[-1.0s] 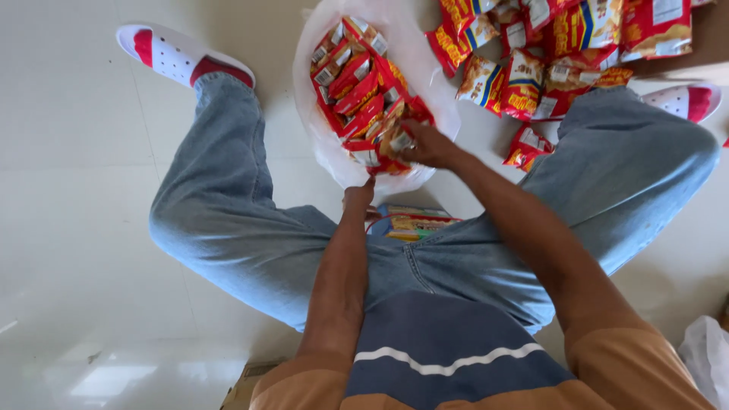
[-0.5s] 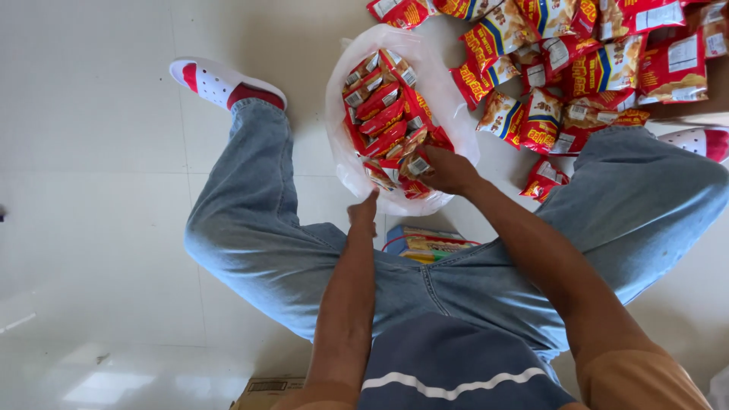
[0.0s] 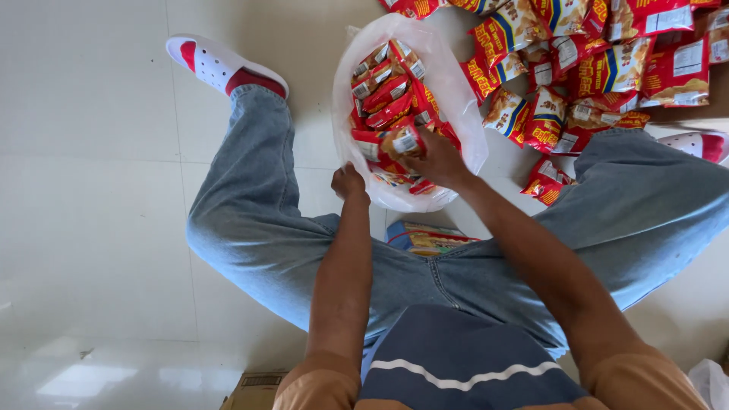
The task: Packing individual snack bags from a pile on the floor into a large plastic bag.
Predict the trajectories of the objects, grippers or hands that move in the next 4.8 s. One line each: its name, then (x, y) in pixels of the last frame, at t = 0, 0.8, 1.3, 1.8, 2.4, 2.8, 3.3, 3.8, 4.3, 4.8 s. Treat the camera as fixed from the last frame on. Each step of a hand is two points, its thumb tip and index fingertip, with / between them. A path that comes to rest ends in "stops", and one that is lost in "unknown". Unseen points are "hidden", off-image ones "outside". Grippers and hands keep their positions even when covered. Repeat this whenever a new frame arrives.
large white plastic bag: (408, 114) (419, 104) (434, 126) (434, 126) (434, 126) (434, 126) (434, 126) (427, 141) (434, 140) (436, 135)
red snack bag: (393, 145) (372, 144) hidden hidden hidden hidden hidden hidden hidden hidden
red snack bag: (546, 118) (546, 118) (546, 118) (546, 118) (569, 117) (532, 98) (437, 137) (395, 138) (372, 144) (374, 141)
left hand: (353, 161)/(342, 167) (357, 167)/(361, 170) (365, 151)/(338, 144) (510, 154)/(512, 137) (555, 136)/(535, 118) (573, 118)/(549, 94) (441, 137)/(438, 126) (360, 152)/(332, 149) (355, 148)/(357, 151) (350, 149)/(352, 150)
right hand: (401, 163)/(407, 135) (380, 156)/(379, 143) (420, 139)/(419, 133) (545, 153)/(582, 136) (583, 134)/(602, 122) (558, 138)/(571, 108) (477, 138)/(470, 124) (410, 145)/(416, 127) (373, 158)/(384, 143) (363, 152)/(371, 152)

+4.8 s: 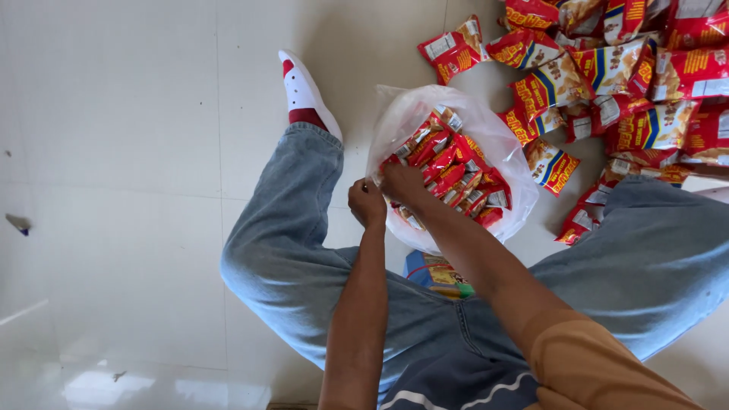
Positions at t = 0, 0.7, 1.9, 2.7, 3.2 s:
large white plastic bag: (452, 167) (446, 159) (457, 186) (457, 186) (440, 214)
red snack bag: (551, 166) (551, 166) (551, 166) (580, 150) (517, 179)
left hand: (367, 178)/(368, 178) (398, 158)/(386, 145) (525, 169)/(505, 173) (563, 159)/(539, 143) (461, 146)/(455, 168)
right hand: (380, 181)/(387, 180) (472, 138)/(473, 129) (559, 168)/(571, 167) (591, 167)/(604, 147) (536, 194)/(536, 168)

